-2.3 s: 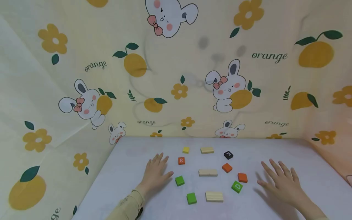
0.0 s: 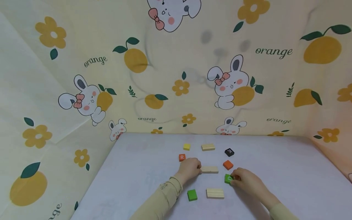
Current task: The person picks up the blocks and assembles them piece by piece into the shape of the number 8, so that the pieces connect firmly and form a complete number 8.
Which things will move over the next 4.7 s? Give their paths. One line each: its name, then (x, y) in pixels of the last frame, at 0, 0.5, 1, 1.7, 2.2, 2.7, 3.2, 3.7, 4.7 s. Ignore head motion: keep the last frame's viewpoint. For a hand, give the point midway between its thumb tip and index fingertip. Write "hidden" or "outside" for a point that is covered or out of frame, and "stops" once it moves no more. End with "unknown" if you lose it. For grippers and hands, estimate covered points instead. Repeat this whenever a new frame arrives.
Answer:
green square block with letter D: (229, 179) (223, 177) stops
plain orange square block: (228, 164) (228, 164) (228, 164) (228, 164) (228, 164) (228, 164) (228, 164) (227, 164) (220, 164)
right hand: (233, 181) (227, 177) (227, 177) (227, 178) (226, 176) (235, 165) (231, 162) (232, 164) (226, 164)

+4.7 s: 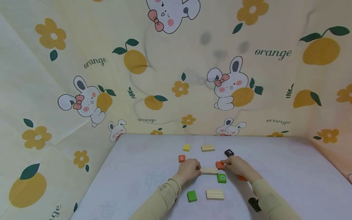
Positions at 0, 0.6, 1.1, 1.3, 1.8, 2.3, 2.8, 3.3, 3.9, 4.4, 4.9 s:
orange square block with letter R: (181, 158) (181, 158) (181, 158) (181, 158) (182, 159) (182, 158) (186, 160) (195, 163) stops
left hand: (203, 171) (203, 171) (203, 169) (199, 166) (183, 158) (183, 159) (188, 161) (195, 164) stops

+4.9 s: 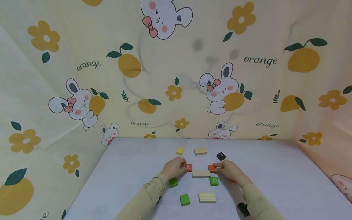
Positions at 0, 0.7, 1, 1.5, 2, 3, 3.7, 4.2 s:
plain green square block: (173, 182) (173, 182) (173, 181) (173, 182) (177, 182) (189, 180) stops
left hand: (190, 167) (182, 176) (178, 183) (174, 184) (178, 184) (190, 182) stops

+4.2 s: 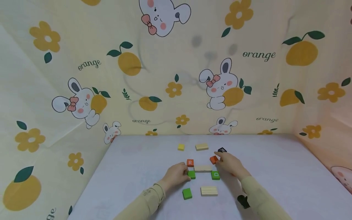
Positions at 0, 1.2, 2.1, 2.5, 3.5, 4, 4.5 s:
right hand: (218, 159) (218, 158) (217, 161) (218, 162) (238, 167) (242, 171) (242, 173)

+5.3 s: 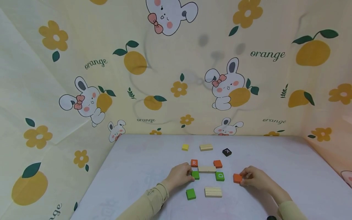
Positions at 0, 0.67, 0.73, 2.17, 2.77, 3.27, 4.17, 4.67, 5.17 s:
plain orange square block: (238, 178) (230, 184) (229, 184) (220, 186) stops
plain green square block: (191, 194) (191, 194) (191, 194) (191, 194) (191, 194) (191, 194) (191, 194) (192, 193) (193, 187)
left hand: (197, 176) (197, 176) (197, 176) (196, 177) (197, 176) (196, 175) (190, 194) (191, 194) (193, 189)
right hand: (243, 179) (235, 186) (234, 186) (225, 190) stops

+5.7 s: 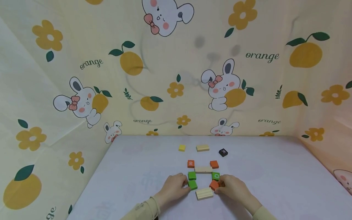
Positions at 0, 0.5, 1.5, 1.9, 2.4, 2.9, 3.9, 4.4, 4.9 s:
right hand: (220, 189) (220, 189) (220, 189) (220, 188) (213, 191) (209, 194) (210, 191) (219, 170) (227, 153)

